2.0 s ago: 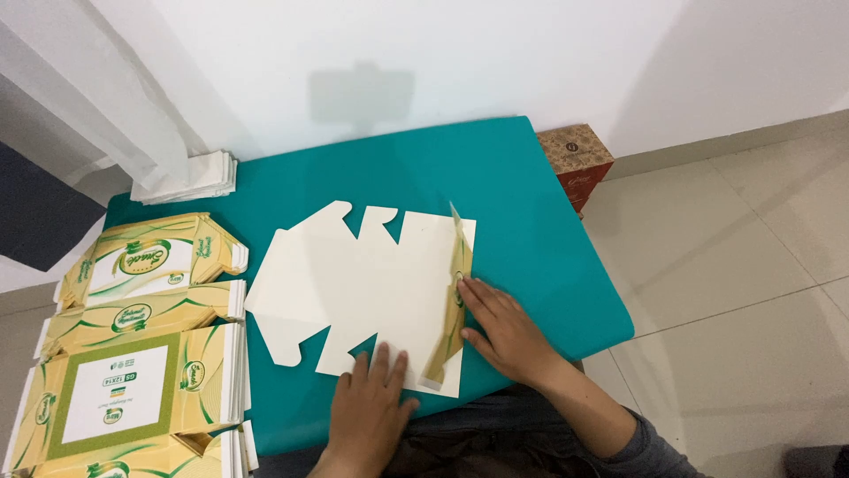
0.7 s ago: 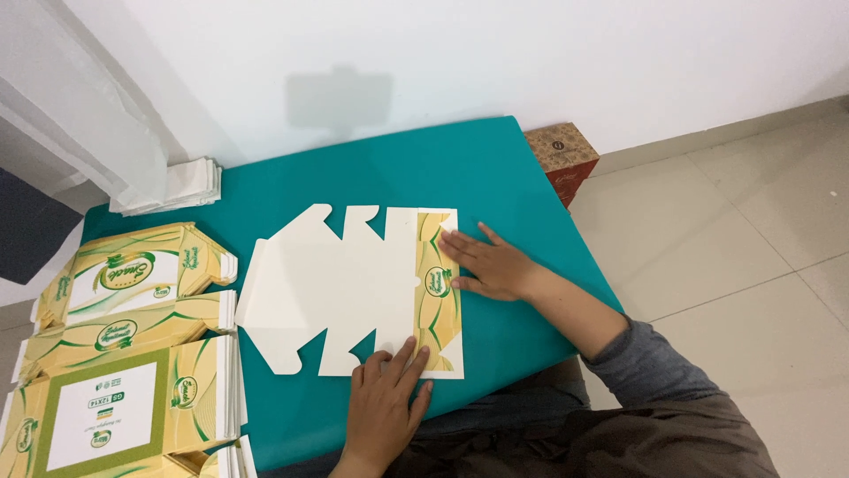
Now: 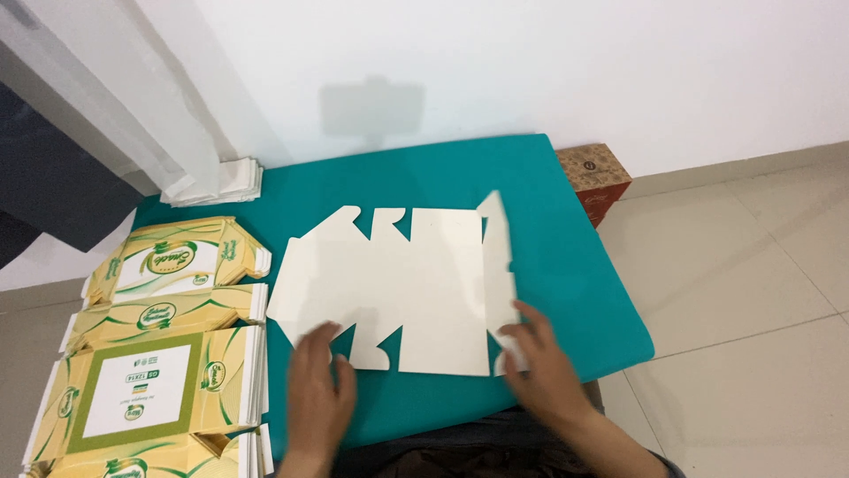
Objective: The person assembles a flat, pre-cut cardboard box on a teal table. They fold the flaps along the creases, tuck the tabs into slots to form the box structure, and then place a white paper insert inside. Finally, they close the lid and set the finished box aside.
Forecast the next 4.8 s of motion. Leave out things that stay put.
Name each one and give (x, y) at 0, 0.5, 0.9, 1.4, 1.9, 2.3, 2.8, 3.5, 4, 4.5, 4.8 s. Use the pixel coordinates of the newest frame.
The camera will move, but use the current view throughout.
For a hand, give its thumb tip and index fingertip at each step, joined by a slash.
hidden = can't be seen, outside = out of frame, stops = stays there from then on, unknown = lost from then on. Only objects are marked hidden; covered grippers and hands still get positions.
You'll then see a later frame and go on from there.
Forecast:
white and yellow cardboard snack box: (427, 289) (455, 286) (436, 289) (425, 251) (417, 244) stops
left hand: (338, 357)/(338, 326) (337, 372)/(334, 346) (373, 437)/(339, 395) (434, 396)/(399, 362) (463, 374)/(451, 342) (463, 375)/(452, 341) (462, 376)/(451, 342) (460, 374)/(473, 337) (457, 379)/(469, 343) (458, 377)/(452, 342) (398, 390)/(382, 361)
right hand: (507, 354)/(501, 334) (554, 248)/(551, 216) (512, 396)/(517, 354) (480, 294)/(484, 247) (469, 340)/(459, 294) (457, 309)/(455, 260) (460, 330)/(466, 282) (486, 401)/(479, 346) (467, 362)/(466, 304) (475, 410)/(471, 355) (498, 379)/(504, 333)

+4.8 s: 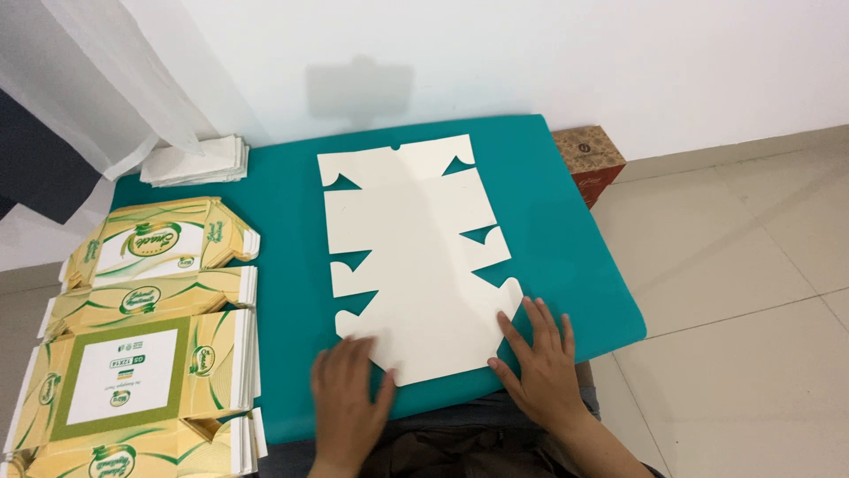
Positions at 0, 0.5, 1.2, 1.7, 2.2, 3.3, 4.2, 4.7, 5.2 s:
white and yellow cardboard snack box: (413, 224) (413, 223) (418, 224) (422, 223) (425, 226) (366, 272) (357, 281) (354, 292) (390, 288)
left hand: (392, 371)/(375, 343) (403, 387)/(404, 342) (405, 338)/(395, 295) (349, 290)/(333, 252) (364, 280)/(397, 283) (401, 326)/(408, 327) (464, 361)/(481, 331) (463, 362)/(482, 330) (477, 370)/(493, 328)
right hand: (491, 359)/(498, 314) (431, 417)/(425, 361) (418, 434)/(409, 371) (420, 436)/(411, 372) (421, 442)/(412, 375) (532, 286)/(522, 281) (501, 334)/(505, 281) (480, 259)/(486, 217) (562, 256)/(562, 261)

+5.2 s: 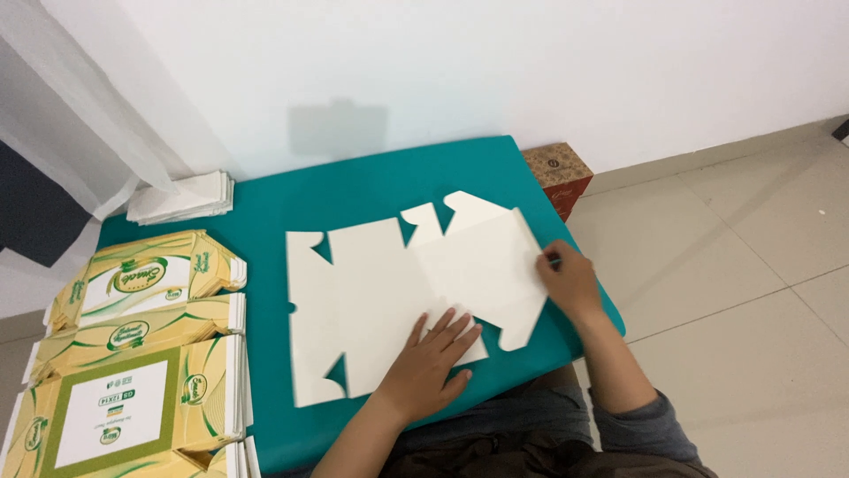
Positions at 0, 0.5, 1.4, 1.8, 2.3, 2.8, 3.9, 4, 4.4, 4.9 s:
white and yellow cardboard snack box: (378, 300) (390, 292) (388, 293) (388, 294) (394, 298) (400, 288) (399, 284) (399, 285) (400, 287) (397, 324)
left hand: (469, 371)/(481, 328) (463, 369)/(464, 328) (432, 349)/(421, 321) (417, 344)/(411, 305) (350, 370)/(339, 342) (368, 364)/(357, 339) (358, 367)/(348, 337) (358, 367)/(347, 337) (361, 363)/(348, 335) (414, 372)/(385, 326)
right hand: (540, 256)/(540, 262) (484, 285)/(483, 245) (450, 284)/(447, 241) (429, 355)/(438, 292) (519, 299)/(512, 316) (537, 269)/(519, 265) (416, 310)/(417, 261) (406, 282)/(411, 237) (423, 366)/(423, 297) (454, 329)/(440, 308)

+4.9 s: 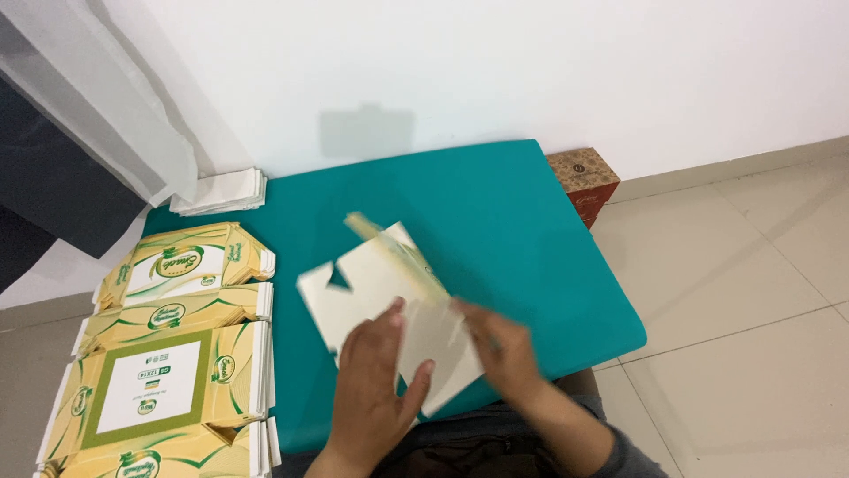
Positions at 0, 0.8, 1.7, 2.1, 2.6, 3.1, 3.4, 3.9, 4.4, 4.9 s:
white and yellow cardboard snack box: (414, 319) (453, 320) (430, 306) (433, 295) (432, 295) (432, 291) (428, 286) (426, 288) (429, 279) (433, 278)
left hand: (429, 365)/(402, 318) (372, 364)/(346, 325) (434, 365)/(426, 319) (379, 385)/(348, 340) (378, 415)/(372, 372) (371, 370)/(365, 335) (367, 336)/(339, 301) (465, 315)/(446, 274) (462, 314)/(461, 260) (471, 310)/(458, 262)
right hand: (470, 327)/(457, 307) (545, 317)/(557, 275) (449, 368)/(444, 316) (512, 345)/(525, 295) (510, 377)/(508, 329) (518, 332)/(503, 325) (505, 313)/(487, 301) (485, 330)/(472, 314) (485, 350)/(475, 333) (487, 344)/(476, 327)

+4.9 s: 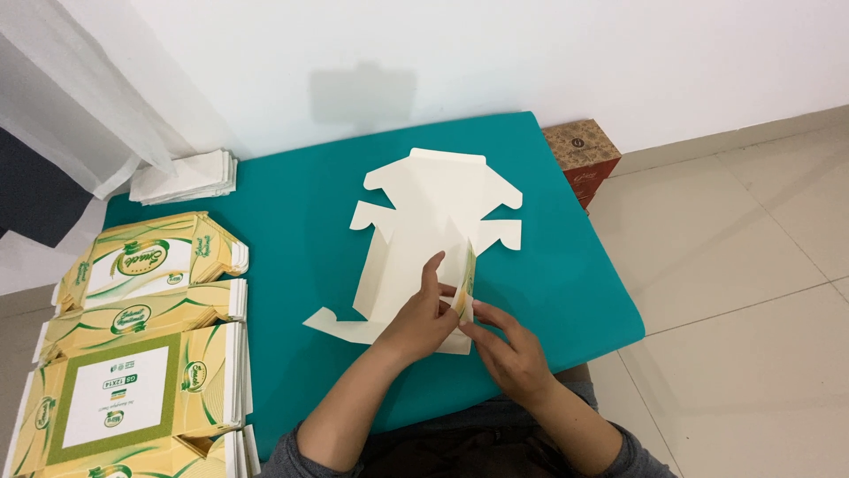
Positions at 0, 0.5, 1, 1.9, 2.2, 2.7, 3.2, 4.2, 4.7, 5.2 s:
white and yellow cardboard snack box: (417, 272) (416, 271) (414, 274) (437, 269) (440, 279) (445, 281) (442, 279) (472, 228) (470, 233) (437, 245)
left hand: (457, 307)/(444, 254) (453, 315)/(450, 263) (440, 416)/(466, 405) (396, 304)/(375, 248) (401, 315)/(404, 281) (409, 323)/(420, 304) (412, 326)/(421, 301) (386, 314)/(393, 294) (395, 312)/(403, 308) (387, 296)/(395, 289)
right hand: (474, 340)/(463, 324) (477, 312)/(452, 288) (459, 334)/(458, 323) (401, 360)/(406, 349) (435, 346)/(437, 336) (459, 346)/(461, 333) (436, 341)/(423, 322) (490, 279)/(472, 258) (508, 265)/(496, 253) (469, 296)/(462, 294)

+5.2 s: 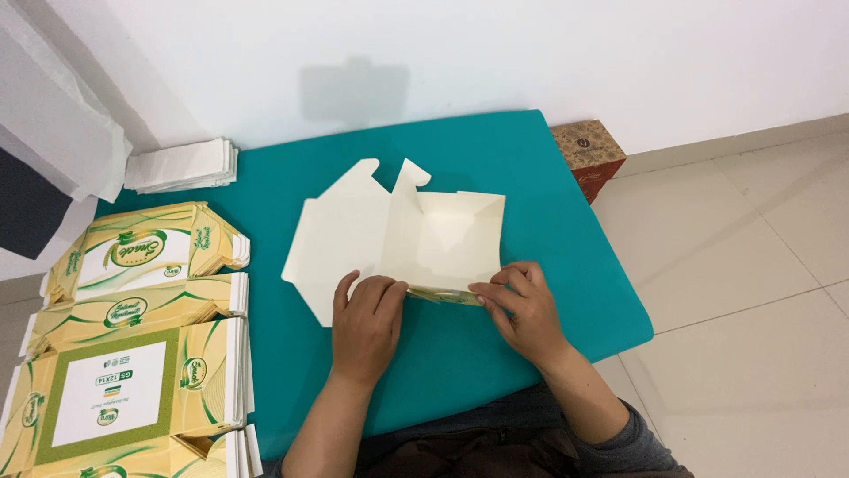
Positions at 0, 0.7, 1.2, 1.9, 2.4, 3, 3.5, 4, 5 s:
white and yellow cardboard snack box: (448, 243) (444, 248) (448, 250) (452, 249) (465, 270) (411, 300) (401, 265) (428, 260) (428, 261)
left hand: (397, 294)/(405, 287) (408, 290)/(407, 279) (424, 300)/(432, 285) (433, 303)/(444, 289) (431, 312)/(438, 307) (471, 358)/(455, 328) (413, 312)/(413, 316) (431, 318)/(432, 323) (434, 320)/(435, 327)
right hand: (480, 296)/(473, 293) (471, 300)/(461, 298) (470, 302)/(460, 297) (472, 304)/(467, 302) (516, 287)/(507, 262) (531, 293)/(521, 288) (474, 326)/(460, 316) (483, 309)/(483, 296) (465, 314)/(461, 304)

